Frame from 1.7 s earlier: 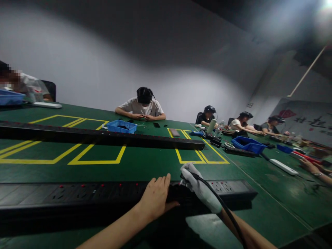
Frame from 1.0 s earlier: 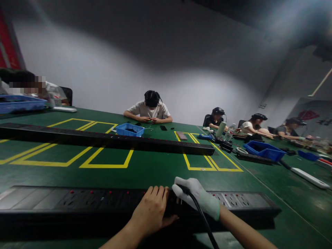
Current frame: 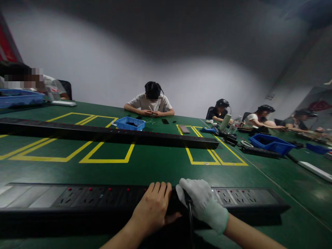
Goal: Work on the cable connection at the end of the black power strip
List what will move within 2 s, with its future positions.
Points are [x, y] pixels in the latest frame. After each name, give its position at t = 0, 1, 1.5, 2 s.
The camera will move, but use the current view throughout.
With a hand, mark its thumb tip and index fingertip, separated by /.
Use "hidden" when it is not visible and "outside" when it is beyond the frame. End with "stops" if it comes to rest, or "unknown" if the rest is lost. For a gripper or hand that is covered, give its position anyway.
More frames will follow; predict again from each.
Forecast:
black power plug with cable: [187, 196] [199, 201] [198, 199] [194, 197]
left hand: [179, 212]/[170, 186] [195, 210]/[181, 185] [189, 209]/[180, 184] [190, 208]/[181, 185]
right hand: [180, 189]/[179, 186] [193, 193]/[195, 192] [192, 192]/[195, 191] [190, 195]/[195, 193]

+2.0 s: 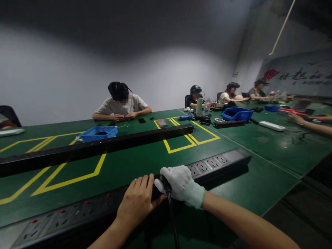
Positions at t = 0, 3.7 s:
left hand: [165, 195]/[155, 176] [84, 146]/[104, 114]

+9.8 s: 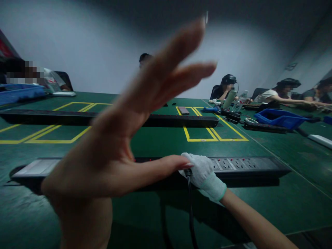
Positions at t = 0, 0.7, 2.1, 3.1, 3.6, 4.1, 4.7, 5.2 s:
black power plug with cable: [188, 170] [186, 168] [186, 163] [193, 154] [171, 158] [170, 156] [169, 166] [185, 166]
left hand: [178, 151]/[180, 107] [184, 175]/[179, 154] [187, 178]/[175, 158] [187, 178]/[176, 153] [163, 177]/[152, 155] [163, 176]/[151, 157] [164, 176]/[151, 160] [181, 175]/[166, 157]
right hand: [180, 163]/[184, 161] [181, 165]/[183, 160] [179, 162]/[181, 157] [191, 154]/[188, 149] [164, 156]/[168, 158] [161, 156]/[167, 156] [161, 167]/[168, 163] [177, 163]/[183, 161]

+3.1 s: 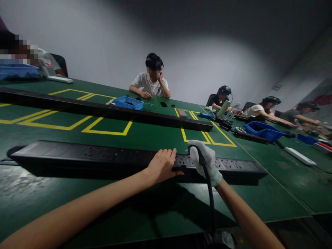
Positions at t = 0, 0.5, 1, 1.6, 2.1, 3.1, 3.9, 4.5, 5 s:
black power plug with cable: [193, 150] [173, 152] [171, 151] [170, 160] [184, 161] stops
left hand: [184, 172]/[176, 149] [164, 168]/[153, 149] [163, 168]/[153, 150] [164, 168]/[152, 153] [179, 169]/[166, 153] [174, 169]/[174, 153] stops
right hand: [192, 150]/[189, 145] [167, 150]/[170, 152] [164, 150]/[168, 151] [163, 160]/[169, 157] [177, 158]/[182, 157] [179, 159]/[180, 153] [178, 161]/[179, 149] [179, 161]/[179, 152] [179, 160]/[179, 154]

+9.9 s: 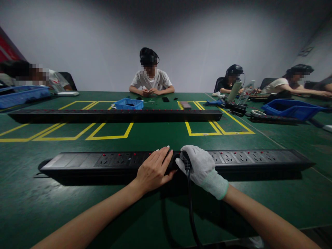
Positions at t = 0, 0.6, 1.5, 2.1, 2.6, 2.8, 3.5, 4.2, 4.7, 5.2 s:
black power plug with cable: [186, 160] [186, 160] [186, 160] [186, 160] [186, 160] [185, 160] [185, 161] [196, 174] [173, 150] [168, 157]
left hand: [174, 169]/[174, 151] [160, 165]/[173, 159] [160, 165]/[173, 162] [162, 165]/[173, 161] [162, 167]/[174, 160] [161, 167]/[174, 160] [162, 167]/[174, 160] [162, 169]/[174, 159] [146, 165]/[158, 159] [147, 166]/[157, 163]
right hand: [178, 159]/[183, 154] [179, 158]/[183, 153] [179, 158]/[183, 155] [179, 158]/[183, 154] [179, 158]/[183, 154] [180, 158]/[183, 154] [179, 157]/[181, 151] [187, 164]/[183, 154] [166, 147]/[171, 150] [160, 151]/[166, 151]

